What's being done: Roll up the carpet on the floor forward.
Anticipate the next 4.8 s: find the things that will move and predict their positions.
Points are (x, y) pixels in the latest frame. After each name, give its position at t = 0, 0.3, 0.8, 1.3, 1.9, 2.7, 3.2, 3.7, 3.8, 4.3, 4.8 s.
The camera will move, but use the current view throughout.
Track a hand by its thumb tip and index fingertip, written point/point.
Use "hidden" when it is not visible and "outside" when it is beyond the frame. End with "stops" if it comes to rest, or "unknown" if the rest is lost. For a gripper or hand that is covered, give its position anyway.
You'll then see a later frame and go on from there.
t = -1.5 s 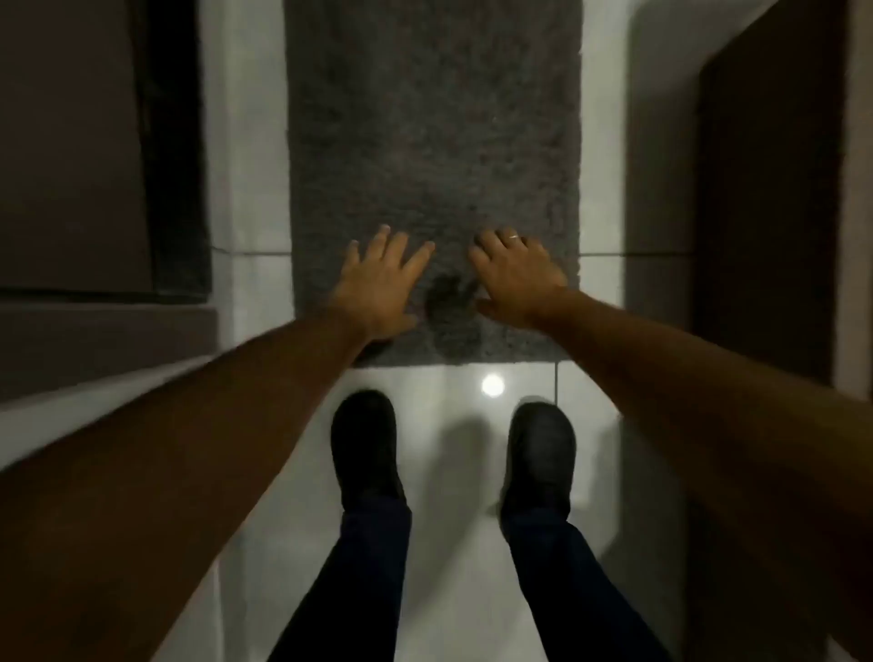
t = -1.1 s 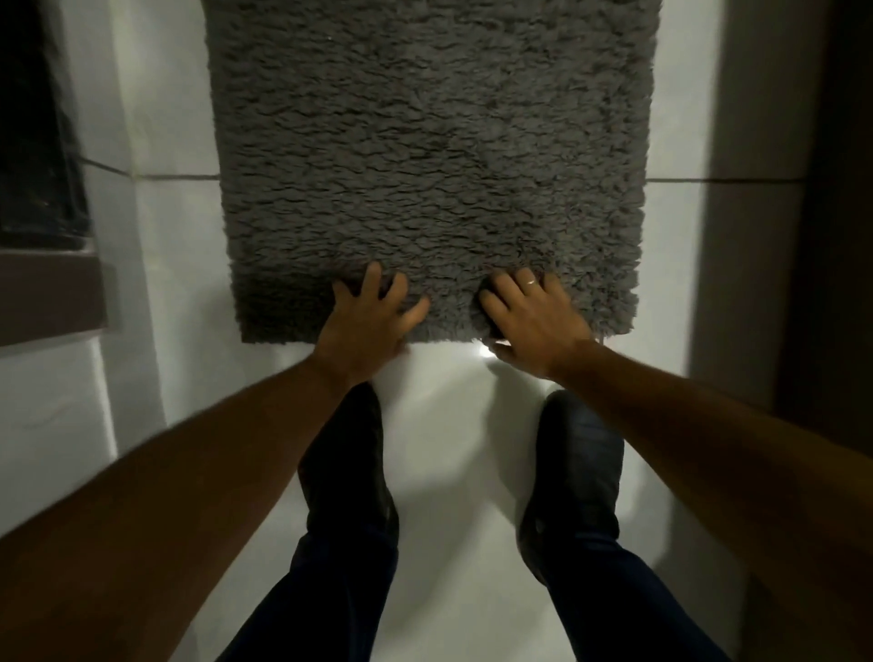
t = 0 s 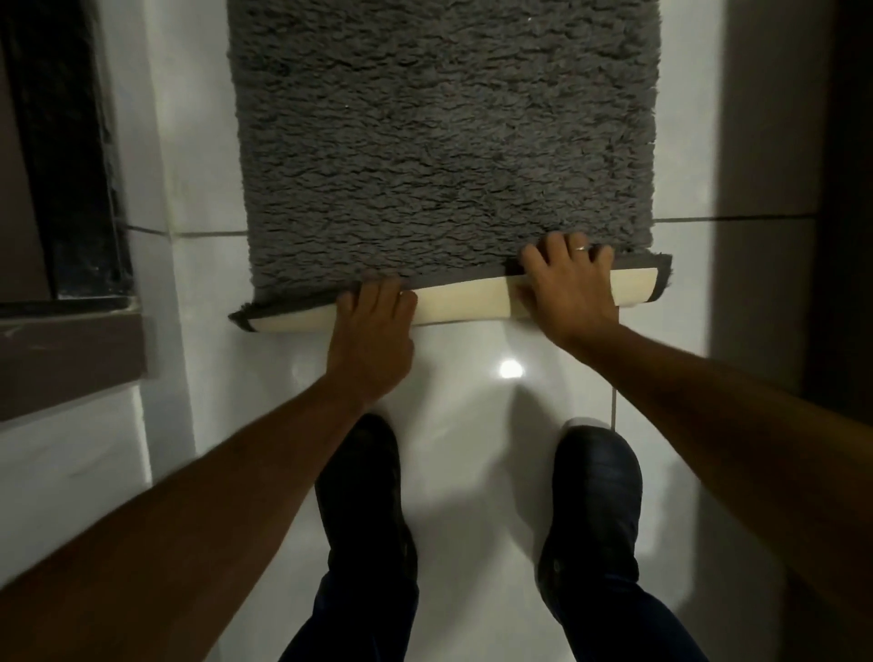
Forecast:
gray shaggy carpet with cream backing: (447, 171) (447, 159) (445, 150) (447, 151) (446, 159) (448, 133) (449, 172) (457, 224) (458, 266) (461, 233) (471, 322)
left hand: (396, 337)/(400, 303) (389, 305)/(403, 277) (389, 311)/(398, 287) (397, 290)/(391, 223) (399, 323)/(397, 284) (403, 303)/(405, 255) (412, 366)/(404, 261) (396, 344)/(399, 277) (400, 376)/(405, 295) (419, 314)/(413, 190) (418, 372)/(436, 295)
right hand: (528, 287)/(533, 258) (521, 314)/(533, 269) (521, 291)/(531, 258) (513, 273)/(528, 224) (501, 356)/(525, 265) (521, 306)/(528, 249) (512, 295)/(538, 245) (515, 344)/(521, 280) (511, 377)/(515, 314) (498, 323)/(530, 223) (521, 361)/(521, 300)

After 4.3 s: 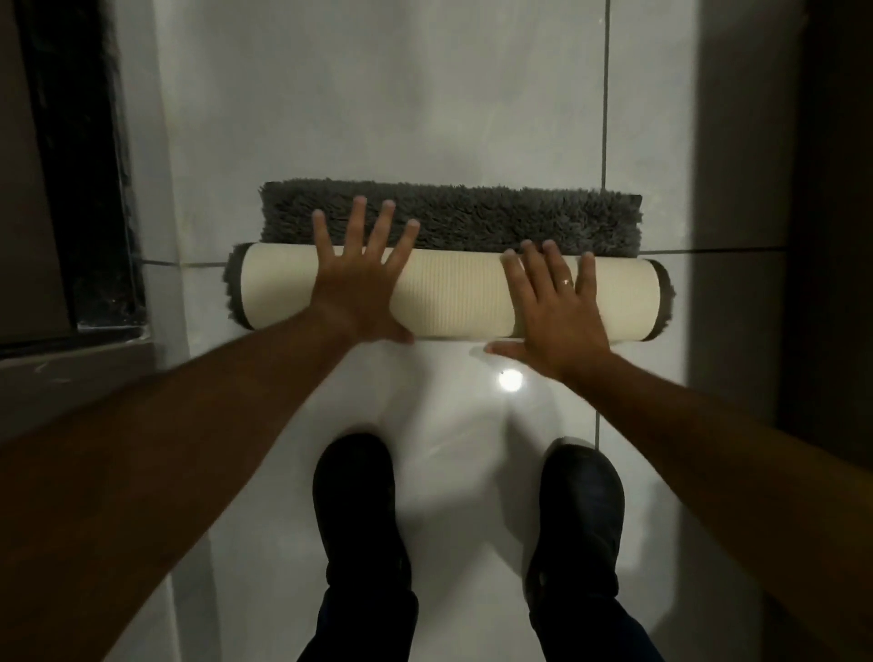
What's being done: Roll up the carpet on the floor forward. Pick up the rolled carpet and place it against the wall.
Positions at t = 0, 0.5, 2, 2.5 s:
gray shaggy carpet with cream backing: (450, 268) (459, 350) hidden hidden
left hand: (411, 341)/(406, 227) (410, 396)/(428, 322) unknown
right hand: (485, 350)/(514, 258) (506, 387)/(507, 327) unknown

